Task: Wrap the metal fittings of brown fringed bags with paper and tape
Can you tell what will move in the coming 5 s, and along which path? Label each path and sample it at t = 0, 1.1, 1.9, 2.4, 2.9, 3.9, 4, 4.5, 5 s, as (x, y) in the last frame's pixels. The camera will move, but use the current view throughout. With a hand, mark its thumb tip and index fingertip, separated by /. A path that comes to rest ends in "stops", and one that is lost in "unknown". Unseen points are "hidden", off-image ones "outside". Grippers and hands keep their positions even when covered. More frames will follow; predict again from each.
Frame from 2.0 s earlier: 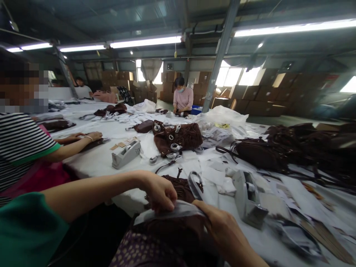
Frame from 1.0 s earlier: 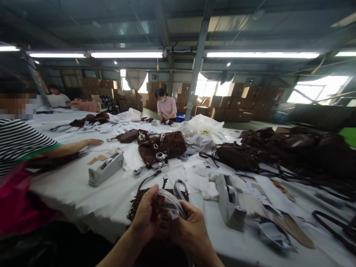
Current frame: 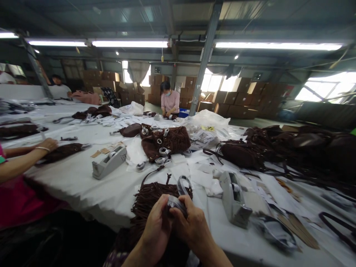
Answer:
paper-wrapped bag strap: (175, 204) (168, 213) (170, 201) (172, 192) (179, 196) (173, 200) (175, 201) (180, 206) (178, 205)
left hand: (168, 196)/(170, 199) (165, 189)/(171, 194) (167, 176)/(168, 185) (157, 159)/(162, 168) (195, 200)/(186, 196) (156, 168)/(163, 177) (158, 168)/(164, 178) (170, 174)/(175, 182) (164, 173)/(171, 182)
right hand: (173, 206)/(175, 205) (168, 214)/(171, 216) (166, 205)/(170, 189) (180, 204)/(178, 182) (178, 211)/(175, 203) (179, 211)/(173, 203) (181, 209)/(178, 196) (175, 211)/(177, 209) (175, 208)/(171, 202)

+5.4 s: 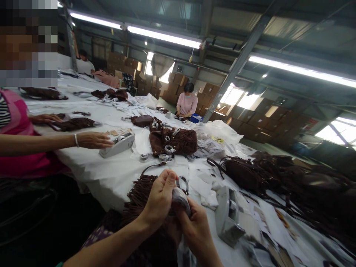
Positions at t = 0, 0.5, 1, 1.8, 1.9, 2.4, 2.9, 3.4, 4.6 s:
paper-wrapped bag strap: (180, 201) (173, 208) (173, 201) (162, 173) (169, 179) (182, 206) (191, 201) (192, 192) (198, 203)
left hand: (175, 172)/(177, 181) (179, 181)/(180, 188) (176, 178)/(173, 180) (167, 141)/(160, 145) (176, 151)/(169, 153) (191, 182)/(190, 185) (198, 173)/(195, 180) unknown
right hand: (175, 202)/(173, 208) (177, 206)/(175, 208) (165, 207)/(171, 207) (179, 219)/(178, 221) (177, 224)/(179, 209) (186, 206)/(183, 210) (189, 201)/(186, 202) (189, 204)/(191, 200) (199, 207)/(196, 208)

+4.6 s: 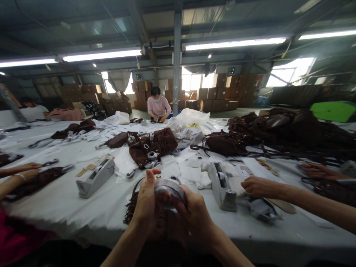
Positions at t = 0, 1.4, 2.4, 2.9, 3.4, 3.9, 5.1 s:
paper-wrapped bag strap: (169, 194) (162, 168) (168, 180) (165, 165) (167, 162) (173, 165) (173, 160)
left hand: (150, 170)/(158, 171) (150, 145)/(156, 151) (164, 157)/(165, 162) (155, 139)/(158, 147) (164, 141)/(162, 148) (182, 160)/(178, 160) (176, 144)/(171, 149)
right hand: (173, 196)/(173, 199) (164, 172)/(165, 175) (168, 179)/(170, 184) (166, 168)/(168, 171) (167, 170)/(169, 170) (171, 173)/(172, 170) (173, 158)/(173, 156)

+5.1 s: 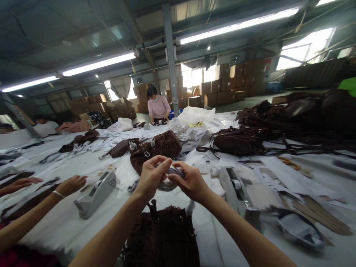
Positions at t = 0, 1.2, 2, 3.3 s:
paper-wrapped bag strap: (170, 179) (171, 185) (178, 180) (179, 204)
left hand: (170, 158)/(167, 163) (156, 167)/(162, 175) (173, 164)/(176, 169) (170, 194)/(170, 208)
right hand: (169, 176)/(170, 170) (173, 183)/(176, 188) (180, 179)/(180, 182) (192, 239)/(194, 224)

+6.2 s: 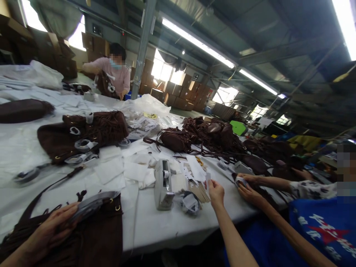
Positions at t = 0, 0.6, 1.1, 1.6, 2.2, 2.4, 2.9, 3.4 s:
paper-wrapped bag strap: hidden (88, 205) (92, 187) (102, 196) (102, 196) (98, 197) (95, 195) (87, 197)
small white paper strip: (208, 180) (199, 178) (155, 187) (94, 206) (87, 195) (84, 194) (88, 198) (86, 197)
right hand: (207, 177)/(205, 180) (205, 174)/(202, 177) (156, 186)/(153, 184) (95, 203)/(97, 207) (91, 205)/(96, 200) (91, 203)/(97, 198) (92, 209)/(98, 197) (95, 204)/(85, 205)

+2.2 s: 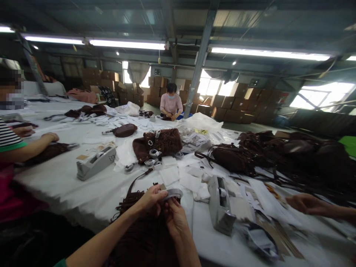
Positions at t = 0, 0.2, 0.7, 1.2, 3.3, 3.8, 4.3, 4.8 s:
paper-wrapped bag strap: (172, 194) (171, 194) (169, 192) (165, 191) hidden (166, 202) (167, 200) (172, 205)
small white paper strip: (164, 190) (162, 189) (165, 192) (164, 191) hidden hidden hidden (167, 205)
left hand: (168, 192)/(168, 193) (167, 191)/(166, 196) (166, 187)/(160, 191) (166, 196)/(161, 198) unknown

